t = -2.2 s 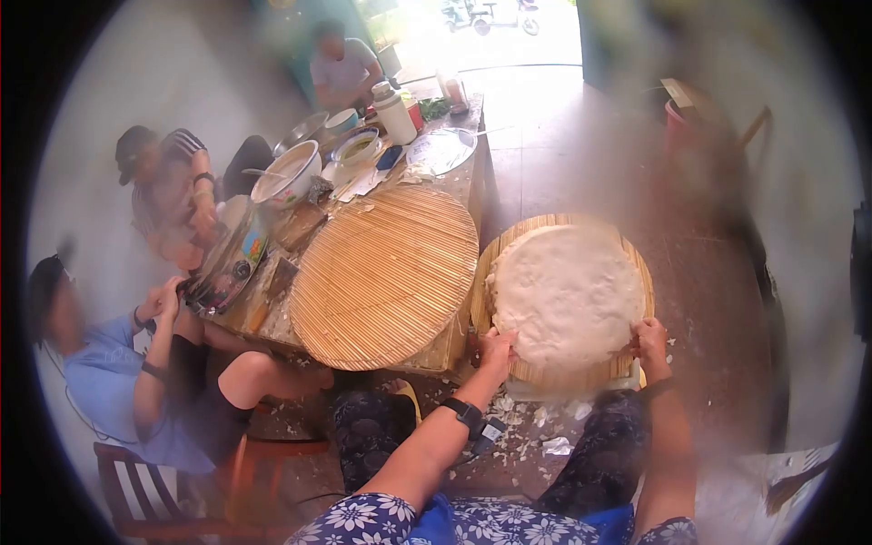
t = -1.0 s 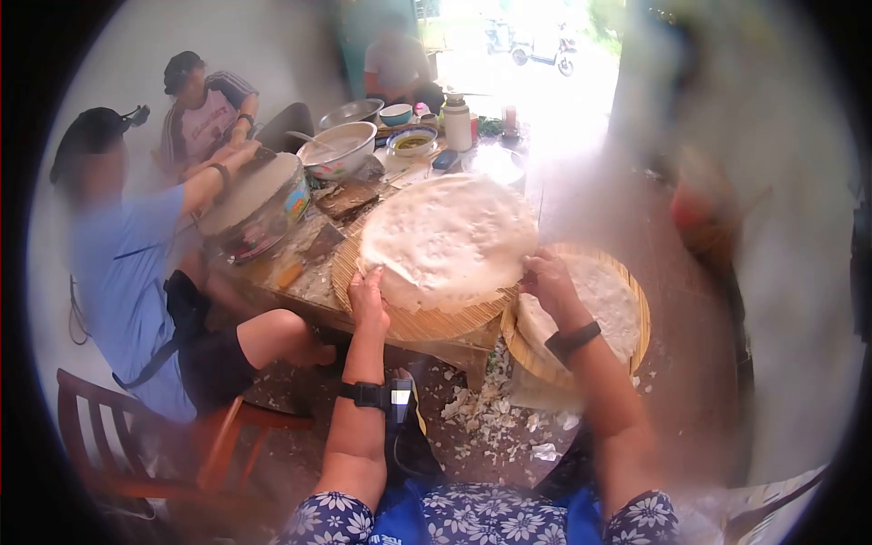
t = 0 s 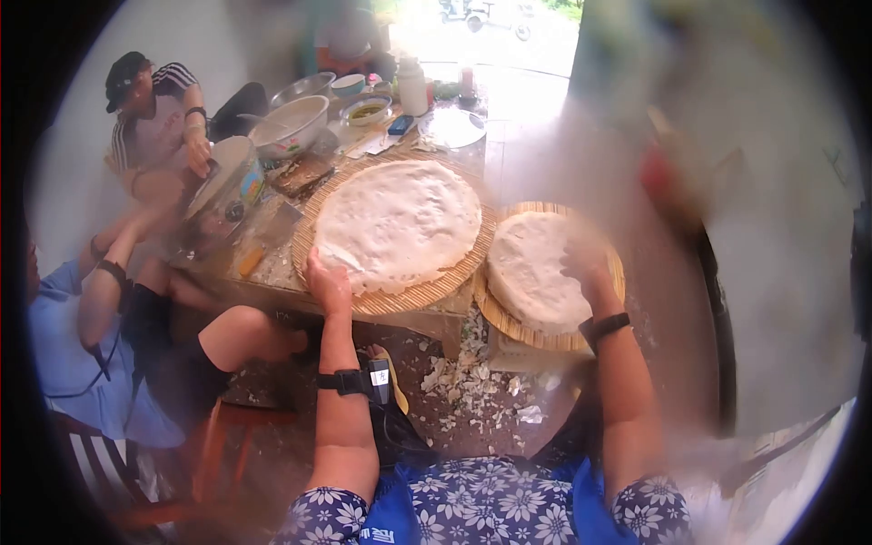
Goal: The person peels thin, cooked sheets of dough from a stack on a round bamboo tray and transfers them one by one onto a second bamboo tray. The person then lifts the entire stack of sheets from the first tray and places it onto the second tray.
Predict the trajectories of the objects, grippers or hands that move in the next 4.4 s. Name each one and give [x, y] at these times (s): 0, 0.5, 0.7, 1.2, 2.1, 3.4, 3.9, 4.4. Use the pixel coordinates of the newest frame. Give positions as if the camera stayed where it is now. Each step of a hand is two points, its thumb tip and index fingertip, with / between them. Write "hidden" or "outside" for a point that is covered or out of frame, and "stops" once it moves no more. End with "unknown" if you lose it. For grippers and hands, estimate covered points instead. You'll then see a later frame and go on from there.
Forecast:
thin round dough sheet: [540, 270] [540, 270] [540, 270] [560, 265] [565, 253] [393, 219] [397, 218] [401, 222]
left hand: [335, 268]/[312, 248] [511, 299]/[516, 281] [527, 331]/[527, 317] [509, 312]/[499, 304] [514, 275]/[514, 274] [330, 250]/[323, 238] [333, 253]/[325, 241] [325, 256]/[309, 246]
right hand: [572, 247]/[568, 240] [614, 301]/[613, 300] [613, 303]/[610, 302] [613, 298]/[611, 299] [625, 260]/[621, 253] [465, 241]/[458, 245] [508, 260]/[502, 257] [570, 309]/[568, 307]

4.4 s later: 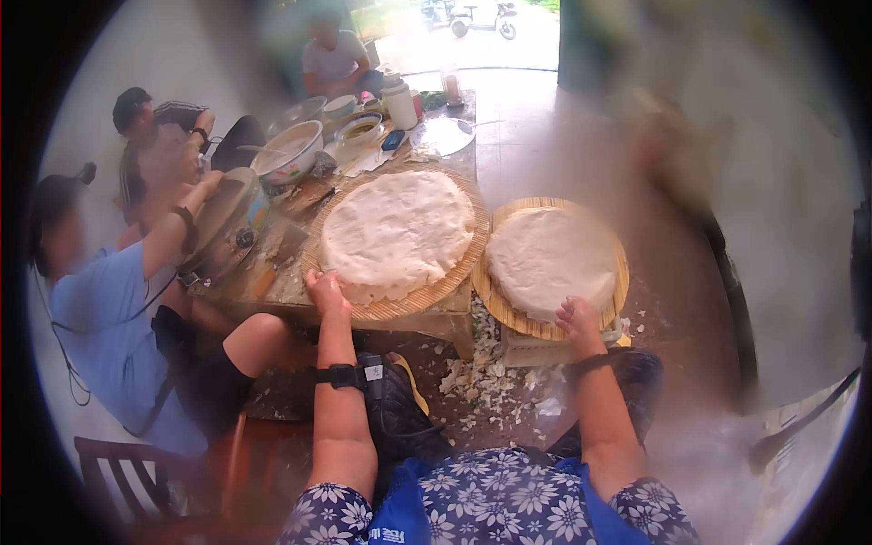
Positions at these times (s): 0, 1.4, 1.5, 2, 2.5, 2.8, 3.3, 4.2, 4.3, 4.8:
thin round dough sheet: [550, 262] [550, 262] [552, 262] [552, 261] [551, 260] [552, 260] [552, 260] [550, 247] [550, 245] [565, 212]
left hand: [331, 271]/[316, 263] outside [577, 517]/[606, 506] [510, 331]/[520, 323] [512, 330]/[522, 323] [513, 328]/[521, 321] [515, 327]/[522, 320] [516, 326]/[521, 316] [516, 320]/[518, 309] [518, 293]/[521, 294]
right hand: [571, 298]/[569, 297] [574, 306]/[572, 303] [583, 307]/[581, 303] [599, 311]/[598, 307] [598, 310]/[597, 306] [597, 309]/[595, 306] [599, 304]/[601, 302] [591, 257]/[594, 257] [590, 245]/[594, 245] [593, 188]/[592, 182]

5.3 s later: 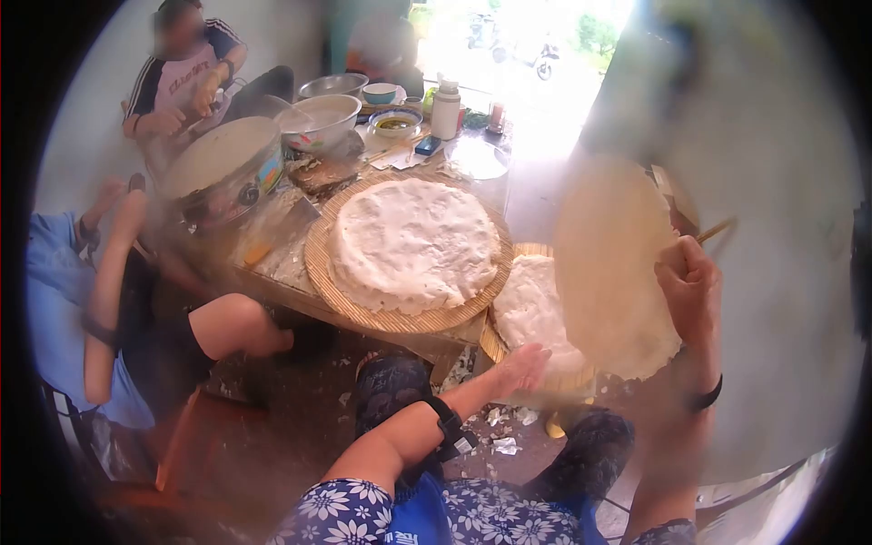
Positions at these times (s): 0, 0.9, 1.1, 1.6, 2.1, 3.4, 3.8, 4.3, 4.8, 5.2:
thin round dough sheet: [616, 267] [410, 212] [411, 237] stops
thin round dough sheet: [531, 307] [531, 307] [531, 307] [531, 307] [531, 307] [572, 315] [566, 305] [561, 294] [599, 254] [609, 273]
left hand: [547, 353]/[545, 348] [338, 249]/[329, 239] [342, 260]/[326, 247] [346, 264]/[331, 247] [347, 267]/[335, 247] [522, 366]/[533, 358] [518, 378]/[528, 369] [514, 380]/[522, 368] [523, 367]/[524, 347] [518, 332]/[543, 336]
right hand: [667, 267]/[671, 258] [492, 217]/[490, 211] [483, 239]/[483, 236] [517, 260]/[523, 253] [566, 332]/[566, 328] [584, 359]/[583, 357] [591, 344]/[589, 346] [592, 312]/[593, 309] [645, 228]/[640, 219] [665, 194]/[652, 186]

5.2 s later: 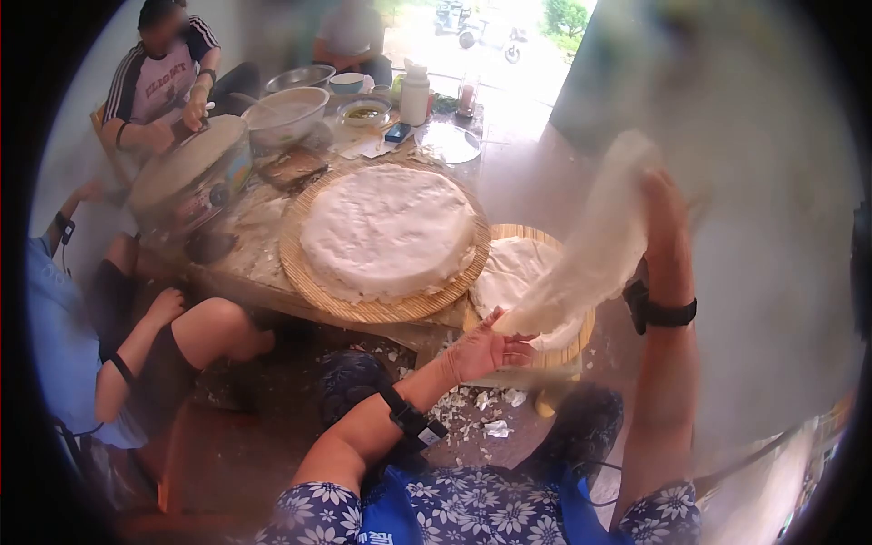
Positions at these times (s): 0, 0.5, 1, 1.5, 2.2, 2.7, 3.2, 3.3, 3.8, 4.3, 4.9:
thin round dough sheet: [593, 248] [439, 183] [396, 228] [391, 229] stops
thin round dough sheet: [518, 279] [518, 279] [518, 279] [518, 279] [518, 279] [518, 279] [518, 279] [518, 279] [518, 279] [547, 287] [552, 265]
left hand: [501, 313]/[527, 315] [340, 220]/[321, 189] [319, 238]/[300, 219] [313, 237]/[291, 221] [326, 245]/[318, 227] [411, 263]/[418, 256] [414, 265]/[423, 262] [413, 264]/[425, 260] [438, 264]/[449, 256] [443, 263]/[456, 253] [446, 266]/[457, 255]
right hand: [644, 167]/[630, 160] [544, 154]/[535, 137] [469, 226]/[464, 219] [466, 234]/[464, 230] [479, 242]/[484, 231] [477, 217]/[475, 207] [509, 233]/[505, 230] [542, 260]/[538, 255] [569, 337]/[566, 334] [576, 331]/[576, 333] [593, 262]/[591, 261]

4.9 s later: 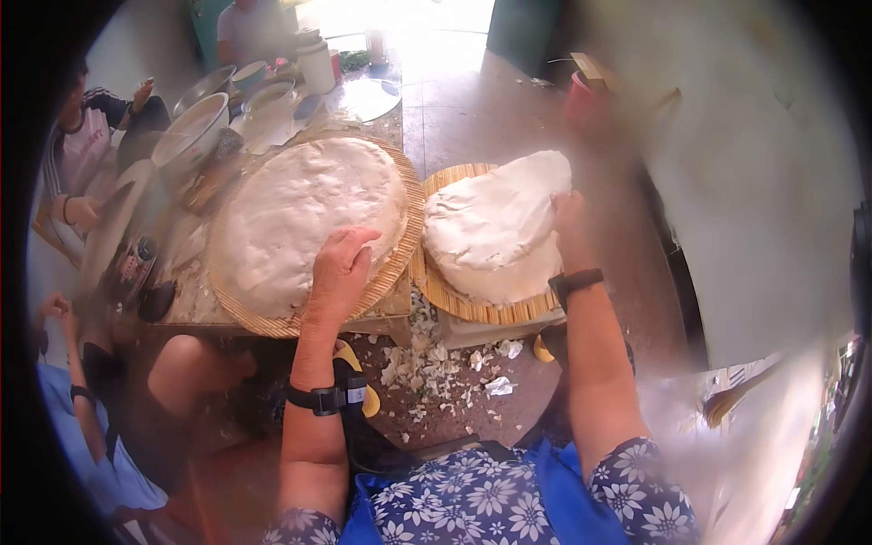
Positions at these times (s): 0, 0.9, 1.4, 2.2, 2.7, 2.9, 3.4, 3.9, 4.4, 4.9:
thin round dough sheet: [497, 214] [428, 137] [290, 199] [308, 220] [312, 219] stops
thin round dough sheet: hidden [486, 251] [486, 251] [486, 251] [486, 251] [486, 251] [497, 238] [500, 232] [509, 224] [534, 226]
left hand: [365, 252]/[374, 234] [392, 245]/[423, 232] [220, 261]/[210, 240] [241, 274]/[228, 262] [241, 274]/[235, 263] [244, 278]/[232, 266] [240, 265]/[220, 246] [447, 302]/[454, 278] [475, 295]/[462, 281] [455, 243]/[460, 244]
right hand: [555, 193]/[552, 192] outside [390, 141]/[380, 131] [443, 209]/[443, 203] [516, 257]/[514, 252] [536, 272]/[532, 270] [548, 278]/[546, 277] [549, 262]/[550, 265] [544, 236]/[543, 237] [580, 235]/[578, 225]

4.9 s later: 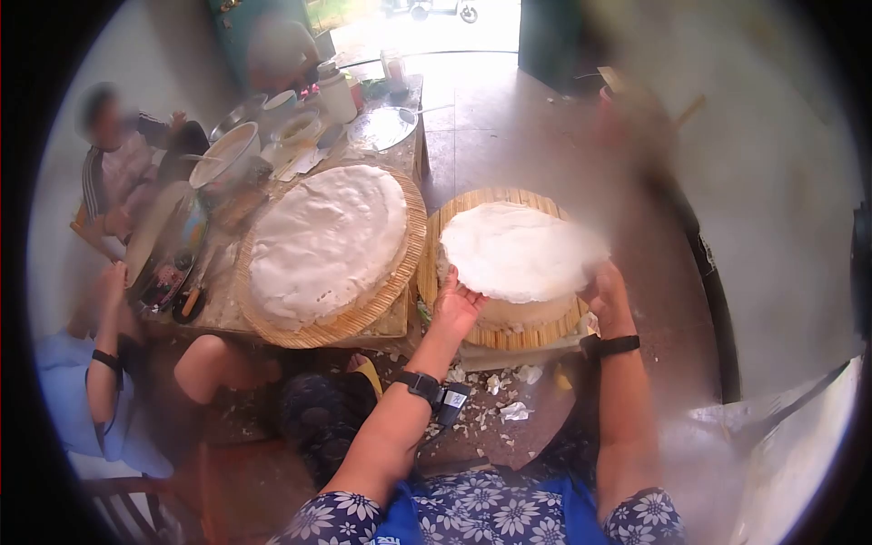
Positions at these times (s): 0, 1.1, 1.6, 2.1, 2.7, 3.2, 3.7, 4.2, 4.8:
thin round dough sheet: [522, 252] [274, 228] [293, 250] [319, 245] [331, 246] [331, 246] [331, 246] hidden hidden
left hand: [456, 268]/[465, 269] [252, 269]/[246, 250] [262, 293]/[261, 279] [263, 293]/[260, 282] [272, 294]/[257, 284] [329, 291]/[323, 270] [456, 367]/[462, 353] [459, 369]/[465, 356] [417, 359]/[427, 336]
right hand: [586, 260]/[585, 249] [380, 215]/[376, 203] [403, 252]/[402, 241] [523, 262]/[518, 254] [530, 261]/[524, 253] [541, 265]/[537, 257] [580, 290]/[576, 290] [567, 297]/[566, 299] [424, 238]/[427, 235]

